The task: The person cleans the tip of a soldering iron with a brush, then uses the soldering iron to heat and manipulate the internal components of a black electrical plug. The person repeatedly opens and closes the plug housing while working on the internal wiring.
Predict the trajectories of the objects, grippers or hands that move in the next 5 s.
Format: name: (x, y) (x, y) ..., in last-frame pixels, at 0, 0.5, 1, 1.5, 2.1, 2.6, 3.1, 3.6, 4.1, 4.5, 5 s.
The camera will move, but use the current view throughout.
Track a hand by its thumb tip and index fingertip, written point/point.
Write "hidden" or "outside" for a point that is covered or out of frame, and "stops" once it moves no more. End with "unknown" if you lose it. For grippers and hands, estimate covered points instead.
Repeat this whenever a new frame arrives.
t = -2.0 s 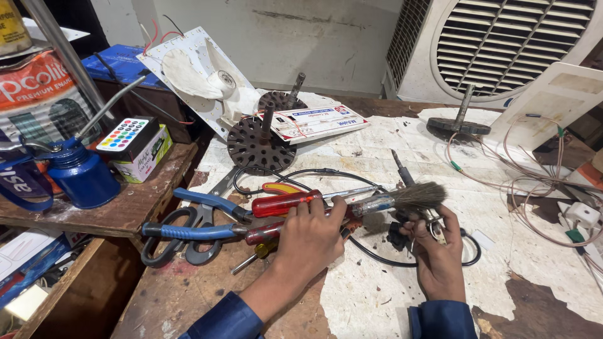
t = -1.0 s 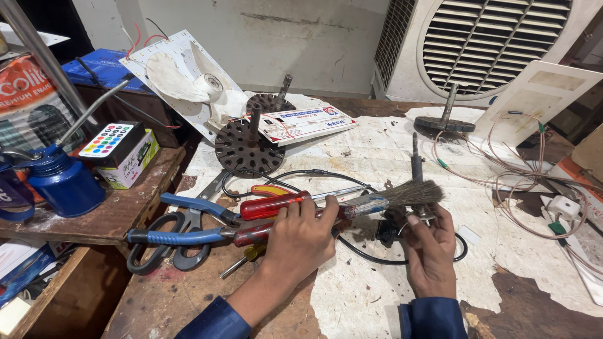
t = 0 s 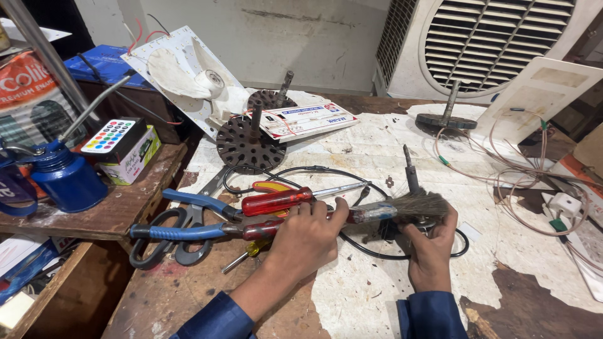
paintbrush with dark red handle: (349, 216) (330, 200) (323, 192) (326, 192) (344, 211) (331, 197) (328, 199) (327, 200) (329, 201) (331, 200) (340, 213)
metal soldering iron barrel with tip and white wires: (413, 184) (399, 191) (395, 178) (397, 178) (402, 179) (397, 183) (401, 182) (401, 182) (396, 184) (396, 183) (404, 183)
left hand: (320, 229)/(337, 202) (309, 220)/(316, 186) (298, 212)/(307, 181) (302, 212)/(308, 180) (314, 222)/(329, 194) (314, 221)/(318, 188) (312, 220)/(316, 190) (311, 223)/(316, 191) (309, 217)/(319, 189) (310, 218)/(318, 189) (315, 225)/(332, 197)
right hand: (405, 227)/(433, 200) (394, 224)/(431, 193) (401, 213)/(414, 197) (415, 212)/(413, 200) (423, 217)/(439, 201) (405, 214)/(411, 203) (420, 212)/(425, 200) (423, 211)/(426, 198) (388, 219)/(411, 196) (408, 209)/(406, 197) (408, 212)/(410, 203)

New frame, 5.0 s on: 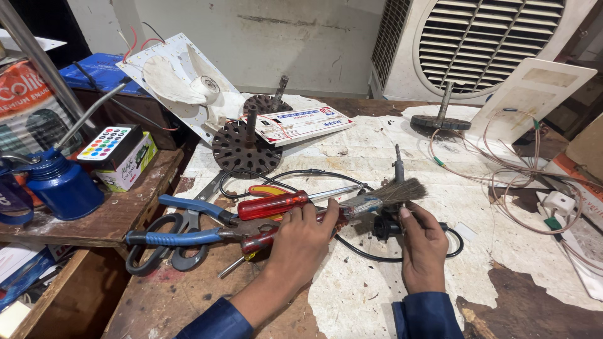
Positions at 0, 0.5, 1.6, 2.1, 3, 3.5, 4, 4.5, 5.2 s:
paintbrush with dark red handle: (337, 216) (344, 217) (345, 220) (341, 217) (341, 217) (347, 223) (327, 208) (328, 202) (327, 198)
metal soldering iron barrel with tip and white wires: (400, 185) (409, 185) (413, 200) (409, 201) (403, 197) (408, 199) (392, 200) (394, 191) (391, 188)
left hand: (312, 228)/(329, 200) (322, 228)/(336, 198) (328, 234)/(339, 206) (330, 223)/(330, 202) (325, 219)/(329, 198) (326, 228)/(340, 200) (314, 227)/(316, 191) (312, 213)/(319, 182) (302, 218)/(315, 182)
right hand: (406, 214)/(407, 204) (420, 220)/(416, 206) (437, 220)/(438, 217) (432, 218)/(434, 217) (427, 220)/(430, 216) (437, 220)/(434, 218) (425, 210)/(412, 213) (428, 212)/(406, 209) (417, 208)/(404, 200)

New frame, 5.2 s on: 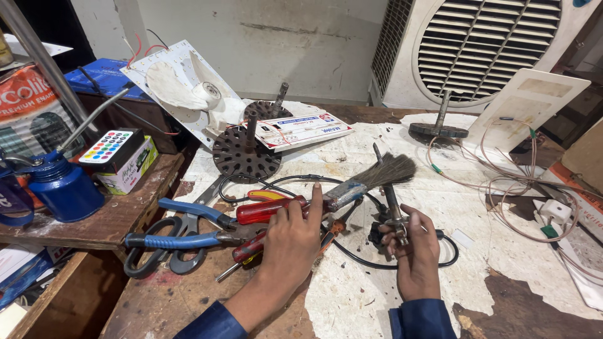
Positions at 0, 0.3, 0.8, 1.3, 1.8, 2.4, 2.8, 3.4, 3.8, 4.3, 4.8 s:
paintbrush with dark red handle: (326, 203) (328, 204) (329, 203) (332, 206) (333, 207) (335, 215) (340, 221) (338, 219) (327, 205) (339, 215) (346, 224)
metal soldering iron barrel with tip and white wires: (390, 195) (394, 192) (394, 192) (403, 192) (407, 193) (403, 193) (402, 194) (392, 187) (391, 194) (402, 191) (406, 187)
left hand: (301, 223)/(314, 188) (304, 220)/(315, 186) (305, 218)/(317, 187) (310, 219)/(319, 190) (308, 221)/(317, 193) (316, 224)/(323, 199) (317, 232)/(330, 207) (316, 232)/(328, 199) (304, 218)/(317, 185) (318, 228)/(329, 196) (320, 236)/(337, 206)
right hand: (416, 215)/(402, 207) (413, 219)/(420, 206) (385, 225)/(419, 202) (396, 223)/(439, 205) (405, 224)/(431, 213) (410, 223)/(424, 208) (409, 225)/(427, 209) (406, 222)/(419, 210) (391, 226)/(398, 211) (395, 226)/(404, 213) (405, 229)/(415, 212)

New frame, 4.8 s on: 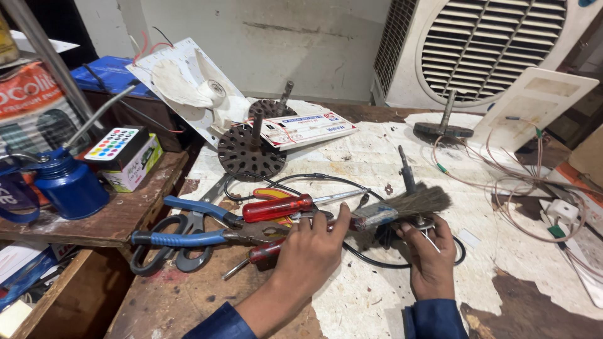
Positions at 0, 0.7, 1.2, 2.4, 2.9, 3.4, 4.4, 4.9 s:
paintbrush with dark red handle: (350, 223) (342, 220) (345, 224) (343, 222) (340, 211) (325, 201) (321, 197) (325, 205)
metal soldering iron barrel with tip and white wires: (410, 186) (402, 190) (415, 193) (419, 188) (404, 183) (398, 181) (393, 189) (397, 193)
left hand: (324, 235)/(340, 205) (322, 229)/(324, 210) (339, 238)/(333, 212) (360, 229)/(334, 233) (342, 227)/(322, 208) (303, 211)/(316, 175) (308, 220)/(303, 182) (330, 213)/(309, 211)
right hand: (409, 229)/(419, 212) (408, 234)/(422, 217) (413, 236)/(430, 207) (414, 233)/(433, 212) (404, 225)/(418, 210) (395, 225)/(403, 211) (393, 222)/(406, 216) (398, 229)/(415, 225)

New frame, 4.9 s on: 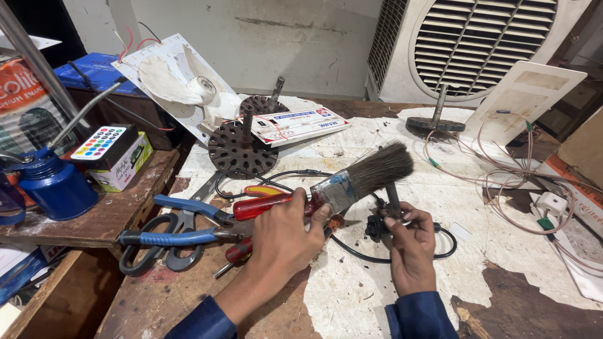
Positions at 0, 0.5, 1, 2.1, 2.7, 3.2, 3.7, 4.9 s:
paintbrush with dark red handle: (318, 202) (325, 210) (329, 203) (263, 182) (269, 188) stops
metal soldering iron barrel with tip and white wires: (391, 188) (408, 196) (416, 202) (365, 221) (402, 214) (337, 250) (320, 219) (324, 220)
left hand: (324, 209)/(303, 207) (337, 216)/(316, 232) (317, 216)/(310, 193) (263, 191)/(265, 167) (311, 193)/(287, 170) (360, 255)/(367, 226) (330, 210)/(323, 188) (311, 212)/(317, 192)
right hand: (392, 224)/(409, 219) (412, 228)/(432, 224) (415, 229)/(435, 209) (395, 231)/(411, 214) (412, 233)/(438, 218) (371, 234)/(380, 217) (377, 229)/(383, 214) (347, 257)/(338, 237)

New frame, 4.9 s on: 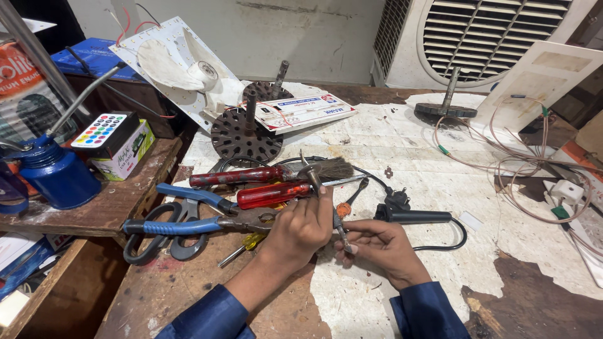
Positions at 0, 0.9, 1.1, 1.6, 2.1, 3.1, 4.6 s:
metal soldering iron barrel with tip and white wires: (330, 209) (340, 200) (337, 199) (342, 197) (364, 194) (382, 198) (377, 200)
left hand: (316, 201)/(322, 181) (307, 195)/(322, 170) (306, 183)/(304, 157) (303, 179)/(300, 159) (309, 189)/(319, 163) (342, 205)/(348, 170) (330, 200)/(333, 172)
right hand: (352, 246)/(344, 226) (365, 228)/(351, 219) (363, 229)/(346, 220) (378, 213)/(367, 192) (412, 202)/(388, 194) (445, 201)/(418, 206) (446, 204)/(415, 213)

